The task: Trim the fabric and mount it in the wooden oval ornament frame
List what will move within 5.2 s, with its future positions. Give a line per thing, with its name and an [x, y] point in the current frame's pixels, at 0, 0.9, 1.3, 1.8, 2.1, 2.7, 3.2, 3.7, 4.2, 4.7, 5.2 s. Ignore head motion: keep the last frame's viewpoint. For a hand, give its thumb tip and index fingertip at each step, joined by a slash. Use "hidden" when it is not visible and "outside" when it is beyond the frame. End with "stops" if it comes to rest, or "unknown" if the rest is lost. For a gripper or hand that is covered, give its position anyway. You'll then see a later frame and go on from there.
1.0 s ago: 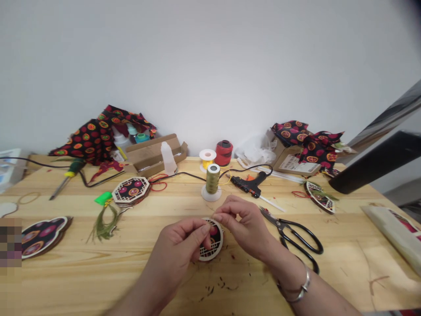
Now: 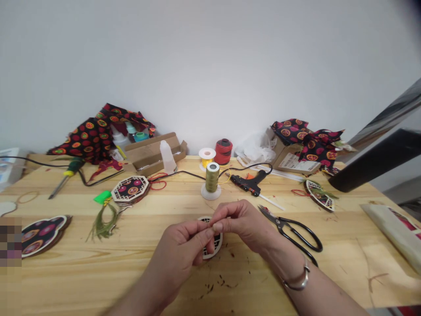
olive green cord: [212, 226] [216, 222] [216, 219] [206, 216] [206, 215] [195, 209] [187, 201] [192, 204] [190, 204] [210, 219] [208, 221]
left hand: [217, 227]/[215, 247] [218, 226]/[223, 234] [217, 227]/[220, 236] [208, 220]/[212, 219] [209, 218]/[215, 223] [181, 200]/[183, 202] [163, 194]/[166, 193] [176, 202]/[177, 202] [169, 205]/[169, 203] [131, 214]/[127, 202] [209, 227]/[220, 210]
right hand: [212, 231]/[213, 224] [216, 213]/[222, 220] [217, 210]/[217, 216] [214, 221]/[201, 202] [209, 229]/[204, 236] [215, 211]/[218, 221] [221, 200]/[224, 208] [227, 193]/[229, 203] [230, 197]/[229, 204] [221, 210]/[216, 223] [219, 215]/[211, 226]

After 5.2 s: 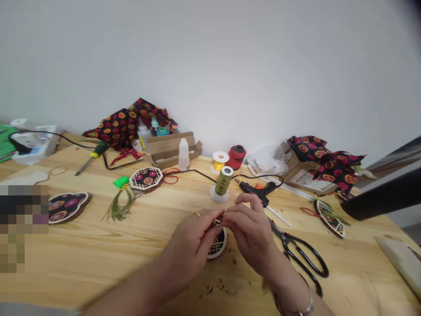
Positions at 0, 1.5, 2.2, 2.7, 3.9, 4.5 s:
black scissors: [293, 246] [292, 246] [272, 246] [236, 270] [231, 261] [234, 263]
olive green cord: [218, 221] [205, 219] [204, 220] [200, 219] [206, 225] [207, 224]
left hand: [219, 227]/[231, 213] [209, 218]/[211, 223] [208, 221]/[211, 225] [205, 220]/[206, 223] [212, 227]/[216, 227] [211, 226]/[216, 224]
right hand: [230, 218]/[221, 227] [304, 263]/[297, 245] [275, 261]/[273, 244] [228, 305]/[237, 305] [222, 280]/[221, 290] [223, 276]/[220, 289]

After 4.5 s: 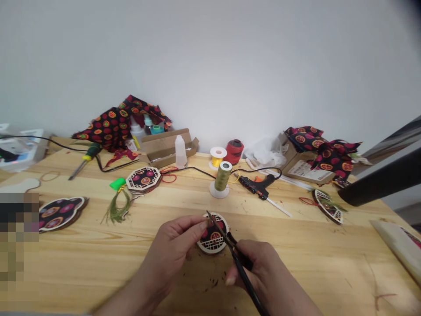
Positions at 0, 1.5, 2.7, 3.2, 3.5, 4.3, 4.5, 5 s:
black scissors: [237, 256] [280, 231] [295, 230] stops
olive green cord: [208, 220] [210, 221] [216, 209] [219, 208] [213, 205] stops
left hand: [213, 222]/[217, 220] [212, 222]/[216, 224] [219, 210]/[222, 213] [223, 209]/[225, 211] [216, 201]/[218, 205] [220, 204]/[220, 213] stops
right hand: [227, 269]/[224, 282] [280, 236]/[286, 241] [221, 191]/[217, 196] [222, 196]/[224, 200] [216, 207]/[219, 212] [218, 203]/[219, 208] [220, 200]/[223, 207] [215, 207]/[212, 200]

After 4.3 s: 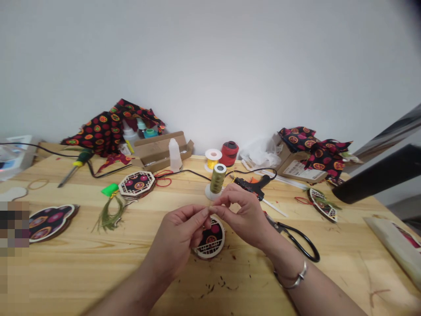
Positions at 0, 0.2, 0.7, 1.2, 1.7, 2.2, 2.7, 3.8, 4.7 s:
olive green cord: [210, 210] [210, 208] [210, 209] [211, 212] [211, 208] [213, 207] [211, 209] [207, 202] [198, 197]
left hand: [214, 208]/[214, 217] [214, 208]/[211, 221] [214, 209]/[212, 220] [215, 212]/[216, 220] [212, 210]/[218, 218] [215, 211]/[215, 220] [214, 211]/[215, 219] [209, 206]/[210, 205] [203, 199]/[205, 199]
right hand: [212, 207]/[214, 212] [214, 204]/[217, 211] [209, 212]/[206, 204] [210, 209]/[214, 212] [214, 203]/[219, 210] [215, 199]/[217, 207] [210, 213]/[209, 207] [211, 205]/[200, 200] [212, 199]/[206, 203]

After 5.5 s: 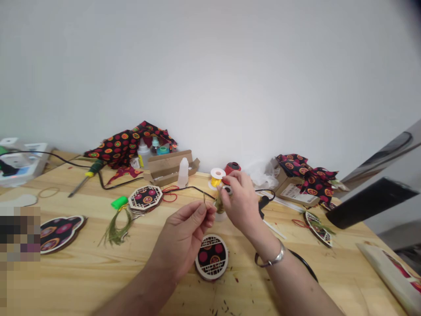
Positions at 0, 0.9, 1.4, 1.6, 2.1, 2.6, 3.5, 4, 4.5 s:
green thread spool: [221, 201] [223, 206] [223, 206] [223, 206] [223, 192] [230, 187] stops
olive green cord: [205, 202] [184, 212] [158, 213] [161, 213] [182, 224] [192, 227] [212, 223] [207, 219] [230, 238]
left hand: [212, 206]/[210, 205] [180, 208]/[174, 208] [149, 210]/[146, 207] [170, 220]/[167, 220] [190, 233]/[185, 229] [195, 225]/[196, 224] [208, 215]/[207, 206] [195, 213]/[195, 212] [170, 208]/[178, 213]
right hand: [224, 186]/[222, 179] [315, 138]/[303, 141] [291, 228]/[293, 226] [237, 203]/[237, 186] [223, 191]/[220, 175] [221, 196]/[211, 195] [218, 230]/[218, 236] [229, 219]/[229, 225] [232, 237]/[231, 244]

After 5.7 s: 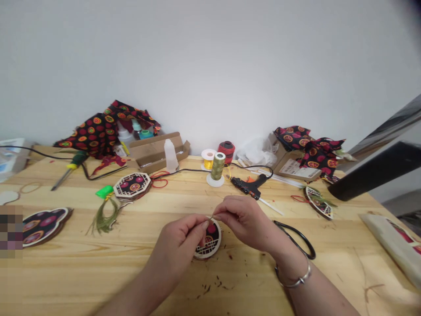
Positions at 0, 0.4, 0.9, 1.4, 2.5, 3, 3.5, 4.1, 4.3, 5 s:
black scissors: [286, 229] [286, 229] [286, 229] [286, 229] hidden [250, 267] [231, 265] [230, 262] [231, 262] [233, 259]
olive green cord: [210, 219] [211, 217] [208, 222] [195, 216] hidden [197, 218] [204, 229] stops
left hand: [212, 222]/[217, 234] [213, 223]/[220, 222] [212, 225]/[217, 223] [197, 217]/[199, 221] [160, 191]/[165, 192] [197, 218]/[203, 224] [207, 231]/[213, 239] [209, 232]/[216, 237] stops
right hand: [217, 215]/[214, 221] [218, 212]/[214, 217] [219, 206]/[217, 210] [267, 199]/[262, 192] unknown

